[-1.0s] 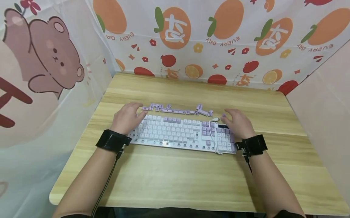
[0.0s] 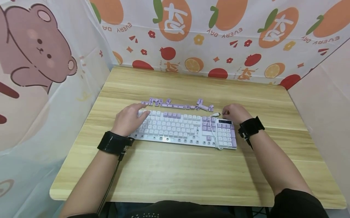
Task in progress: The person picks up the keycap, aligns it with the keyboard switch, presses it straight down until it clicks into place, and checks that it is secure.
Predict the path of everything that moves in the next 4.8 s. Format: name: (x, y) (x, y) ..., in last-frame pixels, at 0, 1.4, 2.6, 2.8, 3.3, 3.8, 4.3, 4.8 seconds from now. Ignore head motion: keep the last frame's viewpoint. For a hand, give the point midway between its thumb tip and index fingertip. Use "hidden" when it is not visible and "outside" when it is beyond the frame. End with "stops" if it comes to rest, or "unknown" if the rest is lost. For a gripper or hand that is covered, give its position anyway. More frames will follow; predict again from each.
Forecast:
small purple keycap: hidden (209, 118) (198, 128) (200, 130) (201, 131) (202, 132) (206, 138) (205, 141)
left hand: (138, 109) (165, 112) (190, 131) (191, 133) stops
right hand: (214, 116) (198, 118) (188, 129) (190, 132) (190, 133) (192, 132) (196, 140) (195, 142)

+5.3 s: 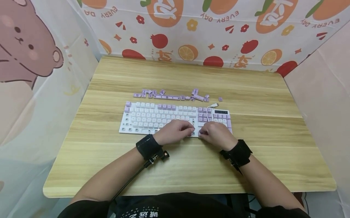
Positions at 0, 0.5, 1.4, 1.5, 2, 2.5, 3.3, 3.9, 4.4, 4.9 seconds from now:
long purple Shift keycap: (200, 97) (200, 97) (200, 97) (200, 97) (198, 99) (196, 95) (193, 113) (190, 128) stops
left hand: (185, 131) (154, 115) (140, 121) (140, 121) (140, 121) (140, 121) (141, 121) (156, 123) (177, 129) (177, 129)
right hand: (190, 136) (190, 136) (196, 103) (194, 100) (189, 101) (188, 96) (185, 114) (182, 128) stops

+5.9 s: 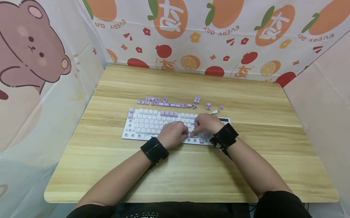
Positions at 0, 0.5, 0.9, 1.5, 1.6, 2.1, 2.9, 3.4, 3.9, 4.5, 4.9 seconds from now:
large purple Enter keycap: (197, 99) (197, 99) (197, 99) (197, 99) (197, 99) (195, 101) (197, 95) (200, 101) (202, 104) (202, 111) (197, 114)
left hand: (178, 137) (178, 137) (178, 137) (178, 138) (178, 138) (177, 139) (177, 138) (177, 138) (178, 138) (180, 132) (185, 120)
right hand: (186, 133) (186, 133) (187, 133) (186, 124) (187, 114) (185, 103) (185, 95) (189, 100) (191, 103) (192, 110) (188, 112)

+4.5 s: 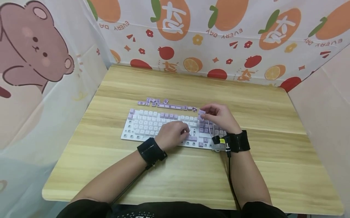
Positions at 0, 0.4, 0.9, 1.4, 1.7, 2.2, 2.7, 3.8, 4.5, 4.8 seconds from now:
large purple Enter keycap: (202, 114) (197, 117) (195, 122) (188, 123) (188, 123) (190, 124) (193, 125) (194, 129) stops
left hand: (180, 134) (185, 122) (186, 121) (180, 121) (180, 122) (182, 123) (180, 123) (182, 130) stops
right hand: (192, 113) (188, 114) (187, 117) (179, 124) (177, 125) (178, 126) (183, 126) (184, 132) stops

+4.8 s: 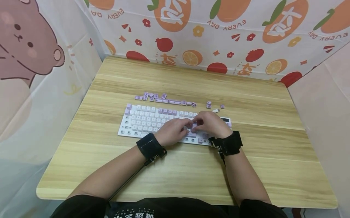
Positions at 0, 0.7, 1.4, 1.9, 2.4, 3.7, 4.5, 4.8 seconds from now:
right hand: (183, 128) (184, 129) (184, 127) (185, 127) (187, 129) (197, 119) (213, 107) (213, 110)

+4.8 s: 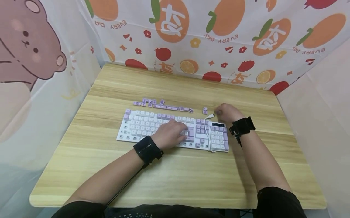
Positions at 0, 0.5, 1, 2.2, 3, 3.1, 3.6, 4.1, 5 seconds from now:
small purple keycap: (218, 112) (221, 115) (215, 114) (196, 125) (198, 131) (199, 133) (208, 142) (204, 144) (204, 144)
left hand: (178, 135) (178, 135) (179, 135) (186, 124) (187, 132) (188, 134) (189, 139) (192, 142) (193, 142)
right hand: (209, 115) (212, 121) (206, 115) (180, 124) (187, 133) (188, 135) (197, 145) (195, 145) (193, 146)

